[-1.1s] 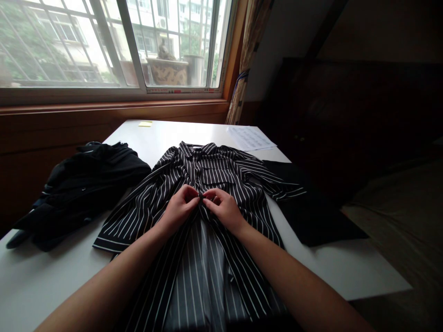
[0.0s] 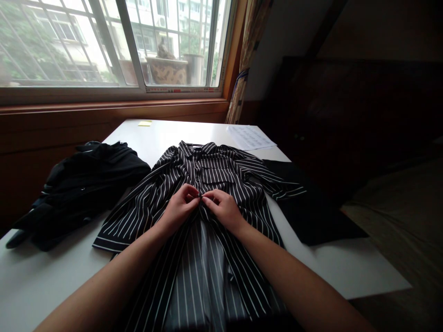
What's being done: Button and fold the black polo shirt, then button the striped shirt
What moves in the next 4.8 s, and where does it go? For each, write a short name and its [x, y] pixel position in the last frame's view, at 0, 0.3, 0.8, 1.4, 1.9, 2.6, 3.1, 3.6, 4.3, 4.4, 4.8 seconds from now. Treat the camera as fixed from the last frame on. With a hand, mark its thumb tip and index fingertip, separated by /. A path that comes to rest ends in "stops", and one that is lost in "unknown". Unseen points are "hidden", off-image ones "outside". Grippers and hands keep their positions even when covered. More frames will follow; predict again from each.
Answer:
left hand: [201, 199]/[199, 195] [201, 199]/[199, 195] [201, 198]/[199, 195] [200, 198]/[199, 195] [202, 197]/[199, 196] [196, 194]/[196, 194] [189, 196]/[190, 188] [190, 186]/[188, 176] [188, 190]/[191, 183] [187, 195]/[190, 193] [188, 210]/[191, 207]
right hand: [205, 199]/[202, 199] [205, 198]/[202, 199] [206, 197]/[203, 198] [205, 199]/[203, 199] [205, 199]/[203, 200] [213, 195]/[208, 194] [208, 202]/[205, 192] [205, 193]/[204, 182] [217, 190]/[212, 182] [219, 194]/[214, 190] [216, 215]/[216, 209]

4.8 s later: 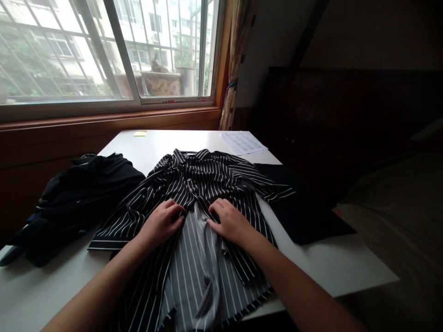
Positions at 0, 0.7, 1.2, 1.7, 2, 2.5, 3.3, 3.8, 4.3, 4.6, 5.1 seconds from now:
left hand: [183, 217]/[186, 214] [186, 216]/[185, 216] [191, 215]/[188, 213] [194, 216]/[189, 214] [193, 216]/[189, 215] [192, 216]/[187, 215] [196, 219]/[192, 217] [197, 220]/[193, 218] [195, 219]/[190, 218] stops
right hand: [210, 221]/[210, 214] [216, 212]/[217, 215] [208, 216]/[208, 216] [202, 219]/[203, 222] [201, 222]/[201, 223] [201, 219]/[202, 221] [198, 220]/[198, 216] [197, 221]/[198, 218] [200, 216]/[200, 217] stops

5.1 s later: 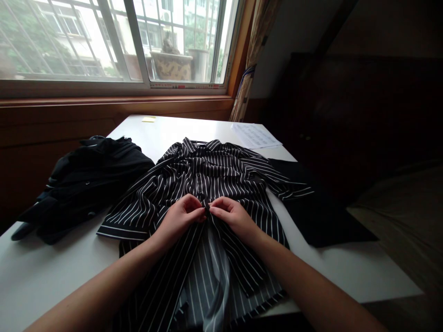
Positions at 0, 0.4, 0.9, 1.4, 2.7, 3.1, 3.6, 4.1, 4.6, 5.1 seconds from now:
left hand: [206, 209]/[202, 208] [206, 211]/[205, 211] [207, 211]/[206, 216] [207, 210]/[206, 214] [208, 213]/[208, 216] [207, 212]/[208, 215] [207, 213]/[207, 215] [206, 211]/[206, 215] [208, 214]/[205, 215] [196, 209]/[198, 210]
right hand: [212, 210]/[210, 208] [212, 210]/[210, 209] [212, 210]/[210, 208] [212, 208]/[207, 207] [208, 215]/[207, 210] [211, 212]/[208, 211] [212, 211]/[210, 211] [215, 207]/[212, 208] [212, 212]/[210, 212] [225, 205]/[220, 204]

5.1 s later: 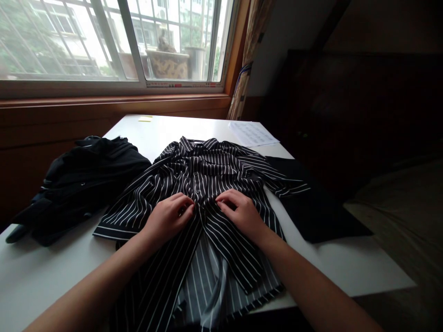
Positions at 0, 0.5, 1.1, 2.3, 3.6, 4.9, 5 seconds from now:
black shirt with white stripes: [202, 208] [202, 206] [201, 205] [200, 208] [200, 216] [203, 225] [202, 224]
left hand: [193, 208]/[195, 208] [187, 211]/[191, 207] [185, 210]/[191, 199] [191, 228]/[192, 229] [186, 210]/[185, 210] [176, 267]/[175, 264] [176, 270]/[176, 267]
right hand: [221, 203]/[216, 203] [223, 206]/[218, 204] [224, 206]/[220, 203] [227, 211]/[227, 217] [254, 285]/[249, 274] [239, 288]/[240, 279] [233, 288]/[234, 274]

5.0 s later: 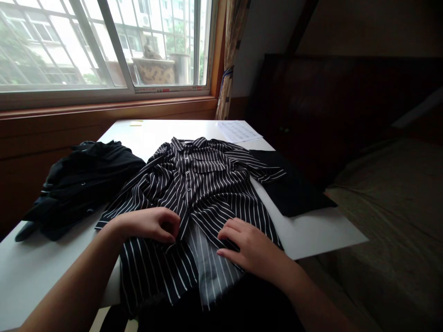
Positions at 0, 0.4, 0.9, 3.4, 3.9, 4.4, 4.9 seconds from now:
left hand: [174, 243]/[174, 241] [181, 211]/[184, 210] [182, 202]/[185, 189] unknown
right hand: [221, 253]/[222, 243] [253, 273]/[244, 261] [248, 264]/[245, 256] [222, 317]/[225, 312] [258, 245]/[262, 250] [260, 204]/[259, 206] [205, 208]/[202, 205]

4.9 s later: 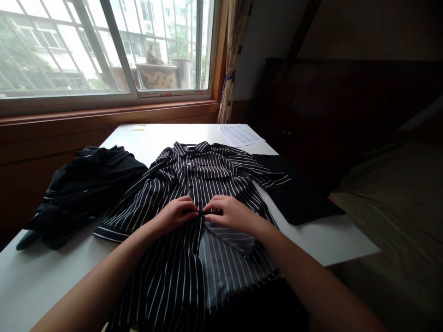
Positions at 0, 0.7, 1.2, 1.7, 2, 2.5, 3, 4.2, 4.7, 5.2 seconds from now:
left hand: [198, 215]/[198, 215] [198, 210]/[196, 208] [205, 218]/[199, 218] [202, 216]/[200, 219] [202, 214]/[200, 215] [200, 211]/[198, 215] [198, 212]/[195, 216] [197, 208]/[202, 207] [201, 207]/[202, 205] [199, 204]/[199, 203]
right hand: [209, 217]/[206, 213] [203, 209]/[204, 212] [203, 210]/[203, 210] [204, 209]/[204, 211] [206, 210]/[204, 211] [204, 208]/[203, 207] [201, 209]/[201, 211] [202, 205]/[203, 208] stops

